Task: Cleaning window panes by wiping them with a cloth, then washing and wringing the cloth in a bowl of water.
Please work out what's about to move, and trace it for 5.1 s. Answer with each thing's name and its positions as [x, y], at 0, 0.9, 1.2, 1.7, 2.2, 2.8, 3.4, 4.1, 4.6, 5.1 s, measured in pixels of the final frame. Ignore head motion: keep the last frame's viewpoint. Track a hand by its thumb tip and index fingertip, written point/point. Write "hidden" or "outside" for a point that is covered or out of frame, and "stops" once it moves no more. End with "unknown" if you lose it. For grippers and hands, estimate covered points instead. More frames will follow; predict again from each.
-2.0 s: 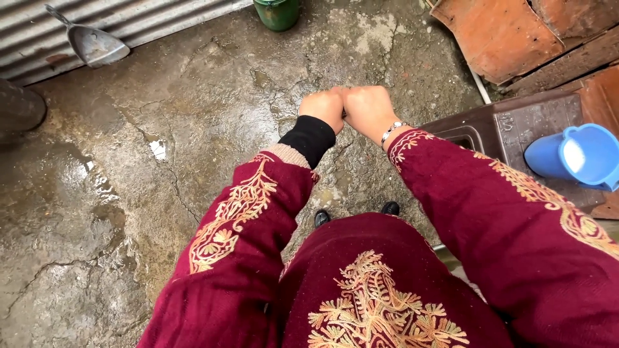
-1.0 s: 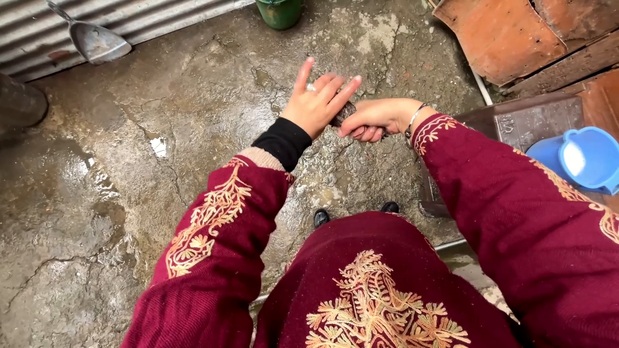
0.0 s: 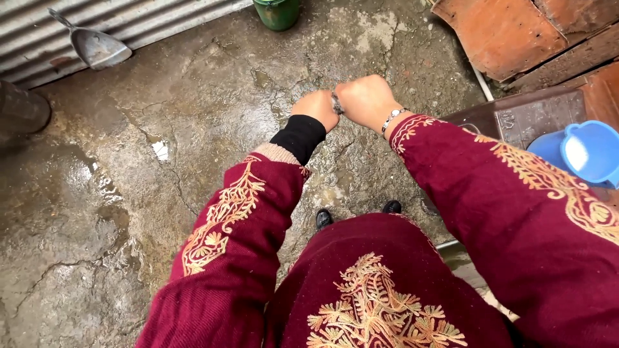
grey-brown mottled cloth: [337, 102] [340, 104] [339, 103] [329, 117] [329, 121] [360, 125] [460, 125] [498, 136] [491, 133] [479, 141]
left hand: [331, 112]/[331, 112] [341, 129]/[338, 120] [339, 129]/[337, 124] [330, 133]/[323, 109] [328, 131]/[322, 107] [341, 127]/[342, 110] [433, 130]/[428, 115] [483, 150]/[478, 129] [474, 157]/[459, 128] [450, 133]/[444, 133]
right hand: [345, 95]/[351, 102] [349, 89]/[352, 94] [349, 88]/[352, 93] [343, 121]/[331, 102] [342, 129]/[337, 114] [402, 129]/[381, 111] [509, 109]/[488, 86] [522, 123]/[515, 117] [515, 127]/[523, 104] [528, 128]/[528, 109]

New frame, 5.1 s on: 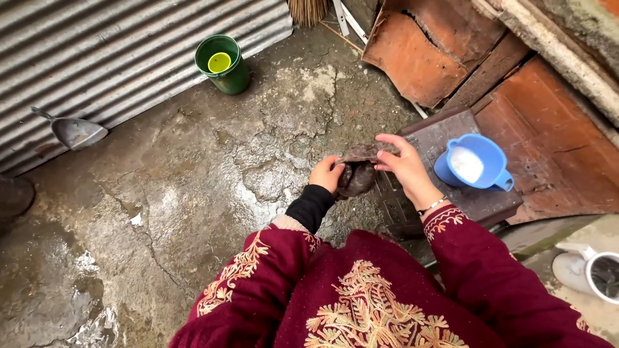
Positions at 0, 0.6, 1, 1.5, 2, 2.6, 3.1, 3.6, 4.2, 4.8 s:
grey-brown mottled cloth: [360, 167] [370, 175] [401, 171] [516, 139] [465, 165] [442, 171] [455, 168] [442, 169] [441, 171] [463, 164]
left hand: [344, 164]/[343, 164] [366, 159]/[364, 157] [385, 177]/[378, 172] [487, 142]/[477, 142] [446, 168]/[443, 166] [419, 184]/[419, 182] [423, 181]/[425, 180] [426, 188]/[425, 187] [423, 191]/[423, 190] [432, 191]/[431, 190]
right hand: [379, 152]/[378, 136] [378, 179]/[381, 148] [430, 169]/[417, 156] [556, 137]/[541, 122] [480, 169]/[469, 158] [446, 179]/[444, 164] [463, 162]/[452, 161] [444, 179]/[444, 158] [452, 176]/[446, 167] [467, 159]/[465, 146]

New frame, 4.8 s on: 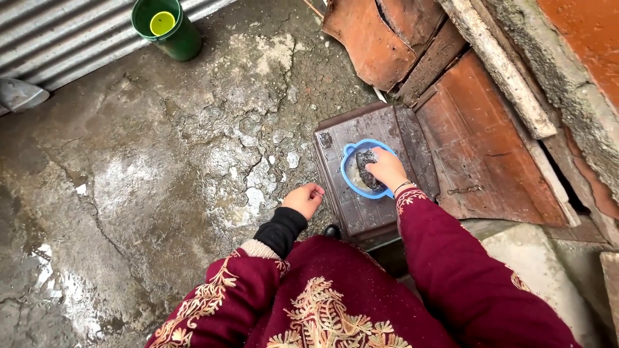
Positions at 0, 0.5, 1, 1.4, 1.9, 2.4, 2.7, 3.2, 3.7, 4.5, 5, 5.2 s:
left hand: [320, 199]/[322, 197] [319, 203]/[322, 201] [308, 210]/[311, 207] [299, 214]/[302, 210] [340, 196]/[338, 190] [372, 158]/[363, 163] [373, 161]/[363, 171] [375, 163]/[360, 170] [377, 163]/[366, 175] [368, 147]/[369, 170] [366, 144]/[363, 166] [369, 143]/[360, 164]
right hand: [369, 165]/[373, 149] [371, 164]/[377, 149] [368, 163]/[380, 151] [365, 164]/[369, 153] [364, 157]/[368, 150] [379, 150]/[375, 149] [372, 150]/[370, 147] [367, 148]/[367, 152] [370, 146]/[369, 152] [371, 143]/[373, 150] [378, 141]/[372, 149] [383, 144]/[377, 148]

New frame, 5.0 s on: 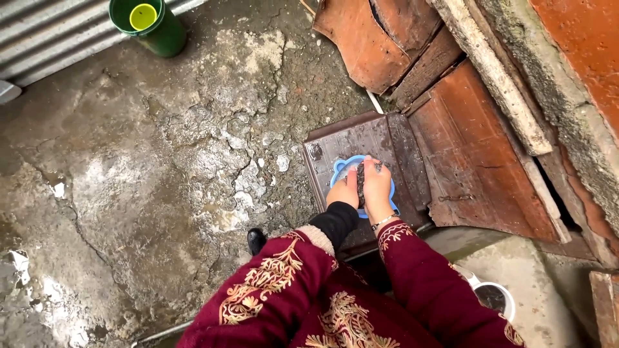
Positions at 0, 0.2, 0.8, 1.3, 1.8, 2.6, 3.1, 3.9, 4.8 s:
grey-brown mottled cloth: [361, 182] [363, 179] [370, 186] [361, 187] [342, 185] [338, 194] [411, 208] [484, 254] [466, 259]
blue plastic mug: [358, 181] [358, 181] [358, 181] [358, 181] [366, 188] [363, 187] [443, 203] [523, 270] [504, 269]
left hand: [357, 166]/[353, 186] [360, 165]/[350, 183] [366, 168]/[354, 182] [366, 184]/[356, 183] [331, 181]/[323, 179] [344, 192]/[333, 183] [416, 206]/[401, 195] [489, 249]/[476, 242] [471, 251]/[458, 244]
right hand: [369, 160]/[362, 168] [374, 163]/[368, 165] [378, 164]/[372, 170] [389, 171]/[381, 163] [389, 192]/[396, 174] [380, 199]/[385, 196] [463, 229]/[469, 225] [510, 280]/[511, 284] [487, 272]/[478, 269]

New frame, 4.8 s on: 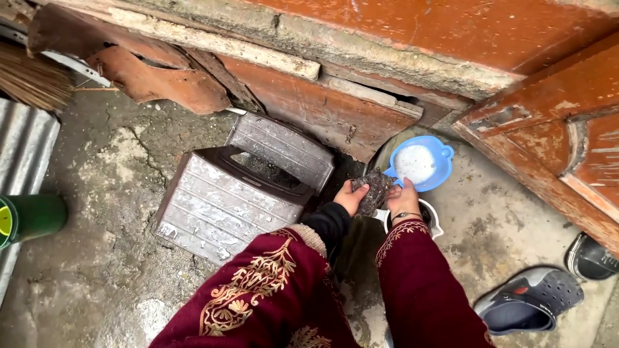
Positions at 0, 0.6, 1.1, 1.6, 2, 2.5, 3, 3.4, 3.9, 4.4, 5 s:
grey-brown mottled cloth: [371, 191] [364, 191] [356, 193] [336, 192] [298, 189] [182, 224] [14, 286] outside outside outside outside
blue plastic mug: [421, 163] [421, 160] [430, 161] [438, 157] [438, 157] [438, 157] [438, 157] hidden hidden hidden hidden
left hand: [366, 183]/[359, 184] [360, 184]/[353, 184] [343, 186]/[339, 187] [336, 188]/[323, 189] [302, 181]/[288, 183] [183, 216]/[182, 215] [22, 282]/[19, 270] outside outside outside outside
right hand: [407, 179]/[399, 184] [402, 174]/[397, 176] [403, 169]/[404, 175] [342, 168]/[347, 163] [300, 169]/[301, 162] [178, 207]/[177, 203] outside outside outside outside outside

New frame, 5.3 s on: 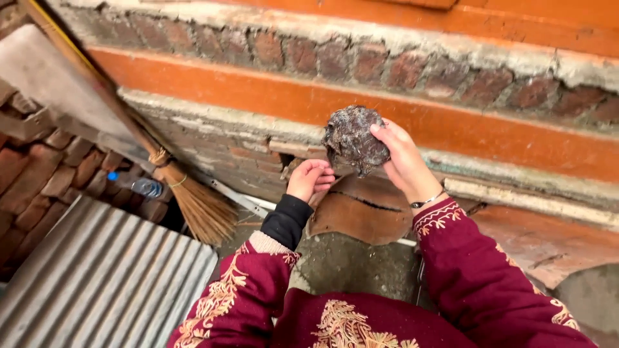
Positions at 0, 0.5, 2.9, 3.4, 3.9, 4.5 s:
grey-brown mottled cloth: [356, 139] outside outside outside outside hidden
left hand: [322, 169]/[326, 166] [330, 139]/[334, 138] unknown
right hand: [369, 127]/[361, 119] outside outside outside unknown

